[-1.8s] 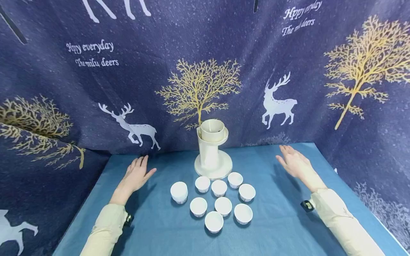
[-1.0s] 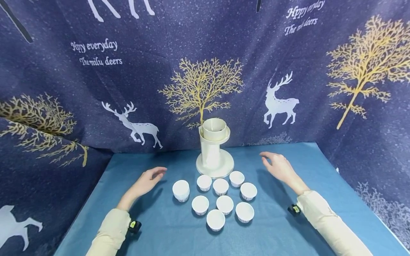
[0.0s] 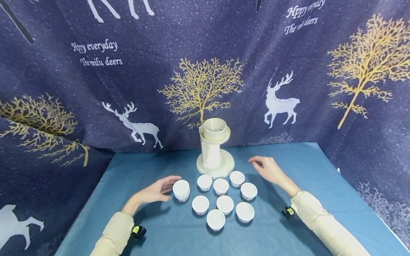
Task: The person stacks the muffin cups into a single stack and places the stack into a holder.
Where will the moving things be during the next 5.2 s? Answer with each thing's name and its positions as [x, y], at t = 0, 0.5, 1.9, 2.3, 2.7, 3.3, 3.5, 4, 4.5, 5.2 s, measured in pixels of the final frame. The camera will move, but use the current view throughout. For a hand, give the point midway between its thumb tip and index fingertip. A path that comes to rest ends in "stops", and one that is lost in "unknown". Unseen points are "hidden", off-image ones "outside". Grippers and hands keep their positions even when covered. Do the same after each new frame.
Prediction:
left hand: [175, 189] [182, 189] stops
right hand: [250, 162] [243, 164] [226, 168] [222, 170] [218, 171] [215, 174] [213, 176] [208, 178] [207, 181] [204, 183]

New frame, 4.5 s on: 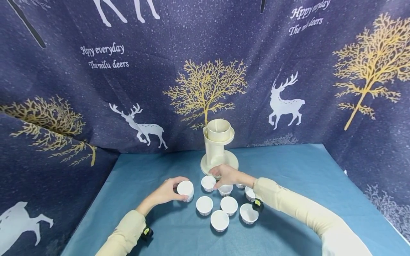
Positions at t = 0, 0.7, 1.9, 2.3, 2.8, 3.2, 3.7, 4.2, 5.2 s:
white paper muffin cup: [208, 183] [208, 183] [205, 177] [204, 176] [203, 175] [203, 176] [198, 180] [192, 183] [184, 184]
right hand: [211, 182] [208, 183] [204, 178] [203, 177] [202, 176] [201, 177] [196, 180] [190, 184] [182, 185]

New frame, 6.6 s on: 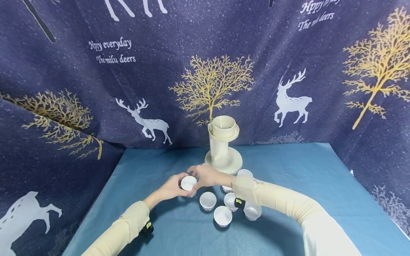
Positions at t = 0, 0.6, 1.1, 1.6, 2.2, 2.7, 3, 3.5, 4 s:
right hand: [188, 183] [192, 175] [198, 177] [201, 187] [205, 194] [203, 198] [202, 201] stops

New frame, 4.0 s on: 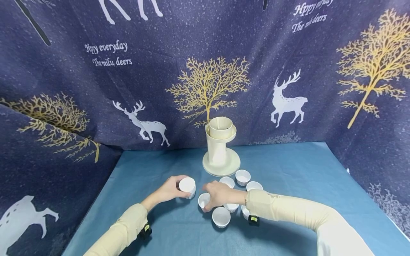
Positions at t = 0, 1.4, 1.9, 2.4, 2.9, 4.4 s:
white paper muffin cup: [206, 202] [203, 195] [202, 191] [202, 189] [201, 186] [197, 181]
right hand: [202, 203] [202, 197] [200, 192] [199, 191] [198, 187] [193, 182]

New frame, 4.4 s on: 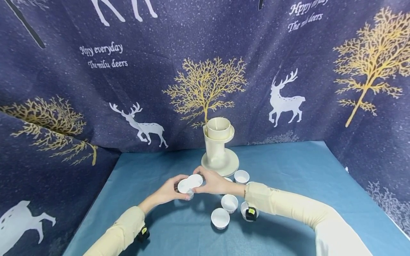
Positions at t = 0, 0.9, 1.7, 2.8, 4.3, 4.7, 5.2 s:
white paper muffin cup: [195, 182] [190, 181] [185, 183] [186, 187] stops
right hand: [192, 183] [187, 182] [182, 185] [186, 188] [196, 190] [200, 194] [203, 192]

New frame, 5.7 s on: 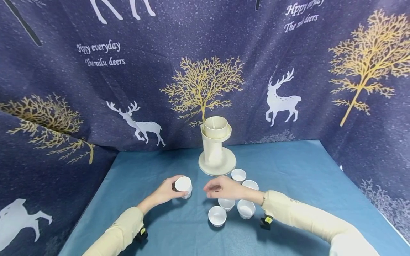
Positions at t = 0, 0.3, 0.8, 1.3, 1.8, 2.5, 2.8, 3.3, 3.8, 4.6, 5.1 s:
white paper muffin cup: [217, 216] [217, 216] [217, 216] [217, 216] [216, 217] [210, 211] [209, 207] [209, 204] [207, 200] [203, 196] [199, 193]
right hand: [204, 194] [207, 201] [213, 213] [215, 218] [214, 219] [207, 213] [207, 209] [207, 206] [204, 203] [200, 198] [196, 195]

